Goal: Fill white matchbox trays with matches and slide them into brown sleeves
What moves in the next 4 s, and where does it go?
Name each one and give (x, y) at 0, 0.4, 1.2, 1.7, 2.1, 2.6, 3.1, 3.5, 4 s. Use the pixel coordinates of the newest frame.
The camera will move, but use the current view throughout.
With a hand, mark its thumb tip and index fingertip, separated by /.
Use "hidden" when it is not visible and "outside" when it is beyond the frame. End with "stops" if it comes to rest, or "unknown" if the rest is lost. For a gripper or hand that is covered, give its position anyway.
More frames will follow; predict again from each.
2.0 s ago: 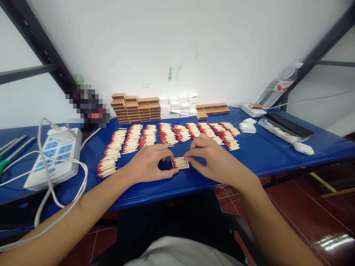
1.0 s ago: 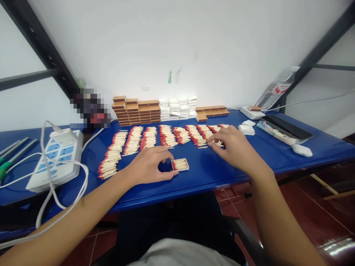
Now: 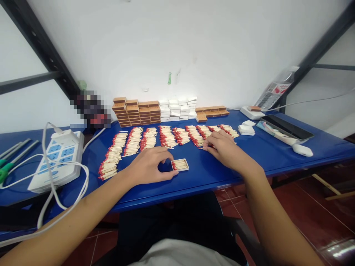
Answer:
brown matchbox sleeve: hidden hidden hidden hidden (152, 101) (153, 102) (151, 103) (188, 130) (198, 161)
pinch of red-tipped matches: (202, 148) (181, 161) (178, 165) hidden hidden hidden hidden hidden hidden
right hand: (204, 145)/(206, 150) (187, 159)/(187, 165) (184, 163)/(179, 173) (192, 155)/(185, 160) (195, 138)/(196, 145) (156, 115)/(155, 107) (153, 107)/(154, 109) (190, 134)/(189, 133) (196, 168)/(191, 155)

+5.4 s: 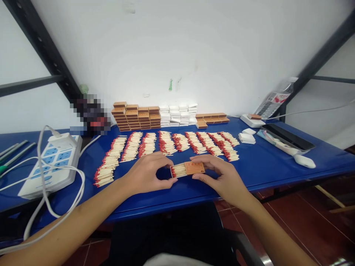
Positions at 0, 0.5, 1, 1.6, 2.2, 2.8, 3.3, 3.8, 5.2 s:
brown matchbox sleeve: (195, 168) (187, 171) (183, 175) (213, 121) (211, 121) (209, 121) (210, 121) hidden (211, 121)
left hand: (175, 178)/(173, 170) (180, 186)/(177, 168) (179, 193)/(172, 163) (172, 165)/(169, 166) (170, 165)/(171, 169) (169, 166)/(170, 171) (167, 164)/(168, 168) stops
right hand: (193, 175)/(192, 162) (191, 179)/(184, 159) (181, 181)/(175, 169) (214, 123)/(215, 119) (209, 122)/(213, 119) (199, 126)/(213, 120) (202, 126)/(215, 122) unknown

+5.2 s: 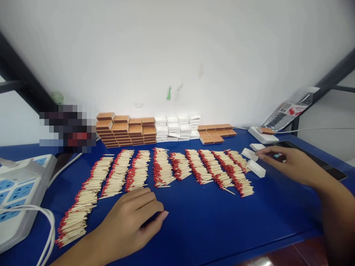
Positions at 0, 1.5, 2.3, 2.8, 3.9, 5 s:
white matchbox tray: (256, 168) (185, 223) (179, 214) (179, 214) (179, 211) (181, 212)
pinch of red-tipped matches: hidden hidden (229, 190) (226, 191) (181, 217) (182, 223)
left hand: (163, 208)/(164, 216) (176, 256)/(184, 217) (170, 225)/(178, 213) (170, 225)/(179, 213) (172, 223)/(178, 204) (174, 222)/(179, 205)
right hand: (258, 155)/(256, 154) (250, 157)/(252, 158) (234, 195)/(230, 189) (231, 191)/(230, 193) (190, 214)/(190, 217) (236, 192)/(236, 196)

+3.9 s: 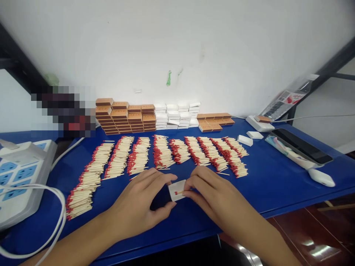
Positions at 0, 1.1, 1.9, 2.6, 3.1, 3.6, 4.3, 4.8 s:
pinch of red-tipped matches: hidden (225, 173) (224, 172) (185, 192) (181, 195) hidden hidden hidden
pinch of red-tipped matches: hidden hidden hidden hidden hidden (222, 171) (179, 192) hidden
right hand: (189, 190)/(188, 193) (231, 173)/(231, 177) (229, 172)/(223, 170) (194, 189)/(192, 195) (226, 172)/(221, 170) (227, 171)/(226, 173) (187, 188)/(186, 192) (228, 170)/(224, 168)

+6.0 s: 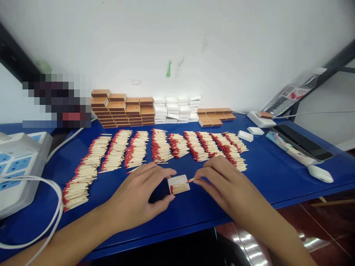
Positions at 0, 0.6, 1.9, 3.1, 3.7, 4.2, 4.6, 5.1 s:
white matchbox tray: (179, 185) (174, 186) (178, 185) (173, 177) (177, 183) stops
pinch of red-tipped matches: (189, 181) (174, 183) hidden hidden hidden hidden hidden hidden
pinch of red-tipped matches: hidden hidden (221, 164) (173, 174) hidden hidden hidden hidden
pinch of red-tipped matches: hidden hidden hidden hidden (218, 161) (219, 161) (184, 178) (176, 179)
left hand: (171, 192)/(176, 176) (169, 192)/(175, 177) (170, 192)/(175, 177) (165, 183)/(170, 163) (167, 189)/(173, 171) stops
right hand: (200, 178)/(196, 181) (184, 180)/(181, 187) (226, 165)/(227, 168) (182, 172)/(182, 177) (223, 161)/(221, 160) (223, 161)/(224, 163) (194, 176)/(192, 180) (217, 161)/(214, 162)

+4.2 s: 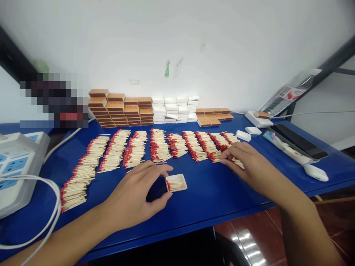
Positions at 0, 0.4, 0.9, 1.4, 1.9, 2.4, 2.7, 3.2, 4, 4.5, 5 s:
pinch of red-tipped matches: (217, 160) (183, 177) (175, 178) hidden hidden hidden hidden hidden hidden hidden hidden
pinch of red-tipped matches: hidden hidden hidden hidden hidden (218, 164) (218, 164) (217, 164) (176, 180) hidden hidden
right hand: (221, 161)/(222, 162) (192, 175)/(190, 180) (215, 161)/(212, 161) (222, 163)/(219, 162) (222, 161)/(222, 164) (224, 165)/(224, 167) (223, 164)/(222, 166) (222, 164)/(223, 169) (183, 177)/(180, 180) (186, 176)/(182, 181) (187, 183)/(182, 187)

